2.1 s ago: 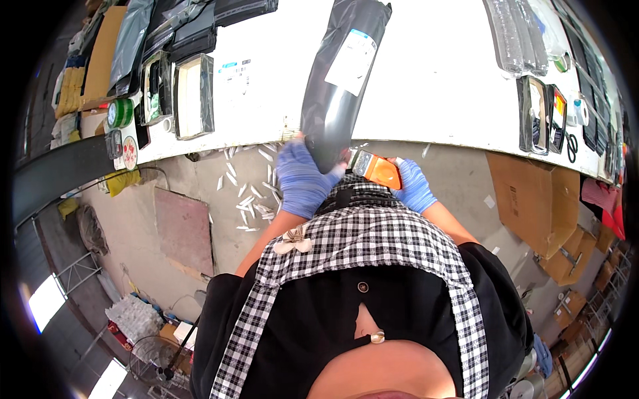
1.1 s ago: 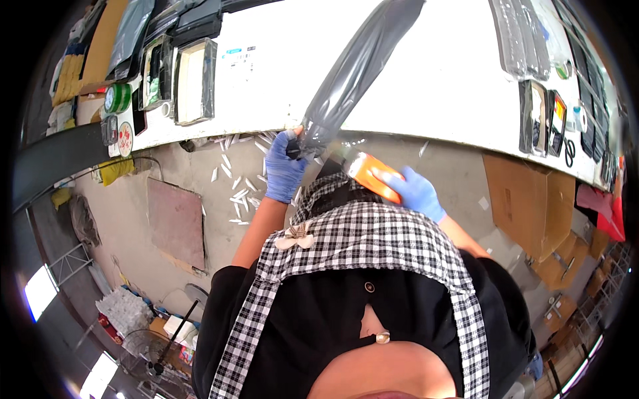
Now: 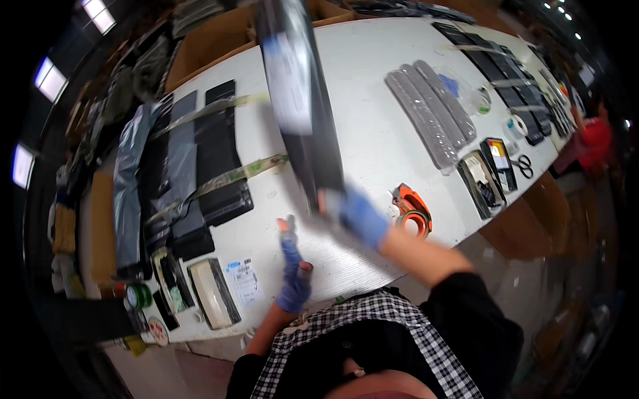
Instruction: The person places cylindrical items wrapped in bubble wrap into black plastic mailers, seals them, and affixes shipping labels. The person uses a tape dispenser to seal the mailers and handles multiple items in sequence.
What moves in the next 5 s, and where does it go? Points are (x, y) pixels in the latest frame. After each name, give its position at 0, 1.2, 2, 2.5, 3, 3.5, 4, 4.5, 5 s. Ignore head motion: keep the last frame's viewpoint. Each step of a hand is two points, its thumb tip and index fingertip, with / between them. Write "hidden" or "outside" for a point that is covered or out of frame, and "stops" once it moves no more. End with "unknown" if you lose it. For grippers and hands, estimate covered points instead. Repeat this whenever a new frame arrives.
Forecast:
gray plastic-wrapped roll: (420, 120) (352, 177) (381, 275) (401, 276) (373, 257) (331, 253) (335, 270) (339, 285) (330, 278)
black plastic mailer: hidden (197, 163) (295, 201) (294, 198) (287, 195) (281, 173) (300, 240) (305, 221) (303, 211)
left hand: (321, 267)/(294, 233) (164, 149)/(165, 146) (330, 243)/(330, 230) (332, 234)/(330, 227) (320, 221)/(320, 215) (305, 220)/(300, 217) (319, 311)/(318, 304) (338, 278)/(317, 259) (329, 265)/(307, 246)
right hand: (324, 188)/(318, 171) (389, 229)/(373, 202) (422, 321)/(419, 288) (438, 327)/(436, 293) (425, 300)/(415, 265) (346, 250)/(352, 222) (357, 300)/(356, 295) (491, 198)/(492, 195) (501, 178)/(502, 177)

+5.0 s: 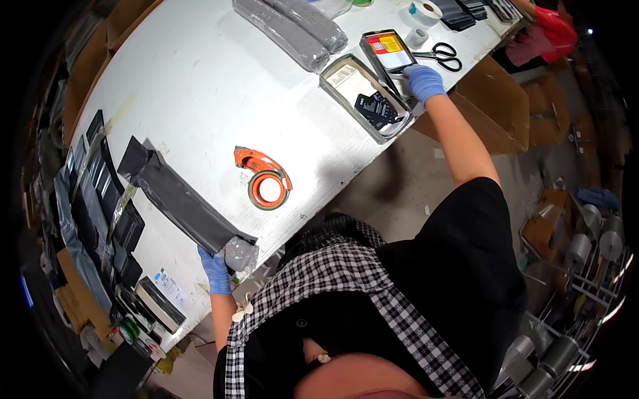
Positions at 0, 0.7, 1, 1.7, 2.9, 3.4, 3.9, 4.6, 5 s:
black plastic mailer: (183, 204) (147, 239) (137, 254) (140, 275) (138, 288) (183, 279) (165, 295) stops
white shipping label: (170, 287) (170, 287) (170, 287) (170, 287) (170, 287) (170, 287) (169, 285) (199, 283) (204, 270)
left hand: (223, 245)/(200, 234) (222, 247)/(210, 236) (217, 243)/(206, 238) (228, 275)/(229, 270) (214, 268)/(212, 270) (253, 283)/(263, 280) (204, 286)/(179, 287) (228, 303)/(207, 304) (219, 301)/(218, 295)
right hand: (406, 78)/(408, 76) (236, 241)/(237, 228) (234, 252)/(225, 234) (235, 267)/(232, 264) (233, 253)/(224, 258) (276, 258)/(282, 258) (270, 242)/(268, 232) (214, 282)/(213, 267) (216, 273)/(213, 256)

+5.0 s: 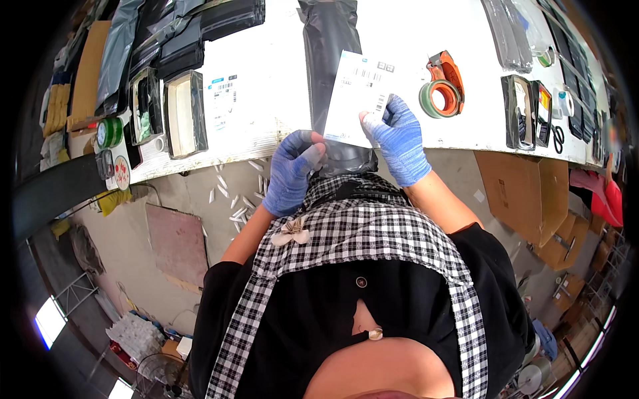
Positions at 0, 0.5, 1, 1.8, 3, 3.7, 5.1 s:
orange tape dispenser: (442, 87) (442, 87) (442, 87) (442, 87) (394, 175) (326, 176) (458, 96)
black plastic mailer: (327, 75) (327, 75) (327, 75) (337, 69) (328, 100) (317, 94) (314, 45)
white shipping label: (358, 100) (341, 115) (375, 126) (331, 64) (329, 77) hidden (310, 60)
left hand: (320, 148)/(320, 141) (322, 149)/(321, 143) (288, 166)/(283, 166) (344, 169)/(338, 163) (283, 153)/(280, 151) (273, 175)/(286, 160) (309, 151)/(302, 121)
right hand: (363, 114)/(365, 98) (350, 135)/(371, 92) (407, 104)/(397, 104) (315, 111)/(312, 79) (402, 185)/(406, 163) (340, 192)/(338, 158) (387, 127)/(407, 98)

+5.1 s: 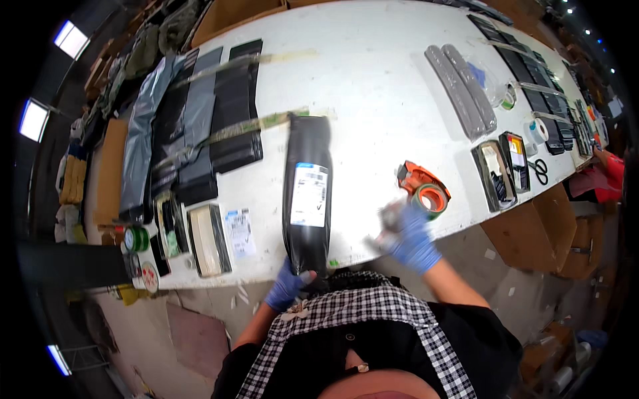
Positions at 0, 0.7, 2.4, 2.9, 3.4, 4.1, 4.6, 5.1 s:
gray plastic-wrapped roll: (455, 92) (454, 80) (385, 240) (432, 229) (381, 264) (366, 216) (346, 253) (356, 223)
black plastic mailer: hidden hidden (351, 130) (392, 118) (352, 145) (328, 119) (339, 152) (342, 141)
left hand: (319, 270)/(310, 244) (240, 156)/(237, 141) (344, 79)/(329, 80) (371, 100)/(371, 89) (358, 189)/(356, 186) (336, 180)/(332, 177) (325, 225)/(319, 226) (360, 217)/(342, 202)
right hand: (379, 237)/(393, 208) (462, 105)/(468, 91) (419, 308)/(427, 274) (429, 314)/(450, 281) (417, 312)/(423, 288) (380, 279)/(398, 236) (364, 223)/(364, 223) (505, 167)/(508, 165)

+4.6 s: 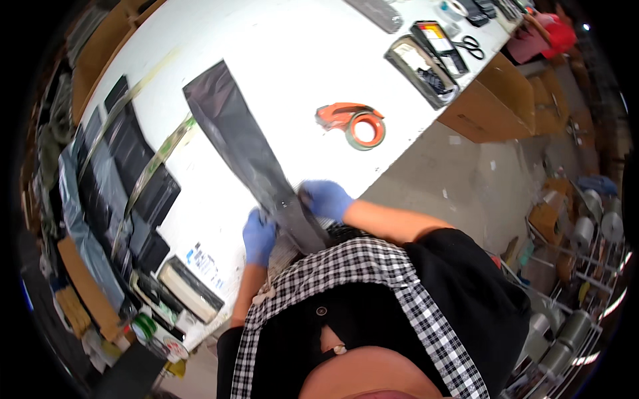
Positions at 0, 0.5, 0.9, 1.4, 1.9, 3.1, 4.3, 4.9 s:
gray plastic-wrapped roll: (305, 229) (298, 195) (292, 195) (287, 198) (286, 198) (286, 205) stops
black plastic mailer: (240, 140) (233, 132) (227, 131) (223, 135) stops
small paper insert card: hidden (407, 55) (407, 55) (407, 55) (407, 55) (400, 54) (399, 54) (414, 43)
left hand: (269, 215)/(265, 219) (295, 191)/(271, 186) (287, 188)/(261, 186) (279, 189)/(257, 187) (275, 190)/(257, 188) (276, 198)/(252, 194) (277, 198)/(251, 193) (275, 197)/(261, 196)
right hand: (302, 194)/(303, 193) (425, 59)/(428, 56) (441, 75)/(441, 66) (443, 74)/(439, 68) (445, 75)/(441, 68) (405, 62)/(406, 57) (403, 58)/(405, 58) (414, 47)/(413, 43)

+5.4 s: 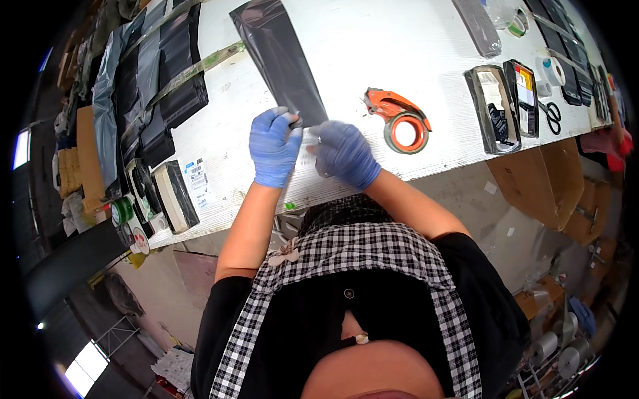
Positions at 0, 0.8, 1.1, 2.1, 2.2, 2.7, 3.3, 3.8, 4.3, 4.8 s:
black plastic mailer: (283, 65) (257, 93) (250, 113) (231, 128) (235, 126) (276, 152) (242, 161) stops
white shipping label: (198, 183) (198, 183) (198, 183) (198, 183) (198, 183) (198, 183) (213, 180) (256, 192) (268, 196) (279, 176)
left hand: (296, 126)/(293, 118) (282, 156)/(281, 154) (278, 175)/(276, 170) (276, 159)/(277, 161) (279, 162)/(280, 161) (308, 214)/(313, 219) (249, 204)/(217, 188) (260, 211)/(252, 200) (268, 215)/(267, 205) (258, 216)/(263, 209)
right hand: (315, 152)/(315, 146) (307, 165)/(304, 145) (314, 155)/(321, 139) (308, 158)/(300, 157) (308, 161)/(300, 158) (345, 209)/(352, 209) (360, 179)/(360, 180) (289, 220)/(291, 217) (265, 200)/(268, 192) (281, 180)/(281, 163)

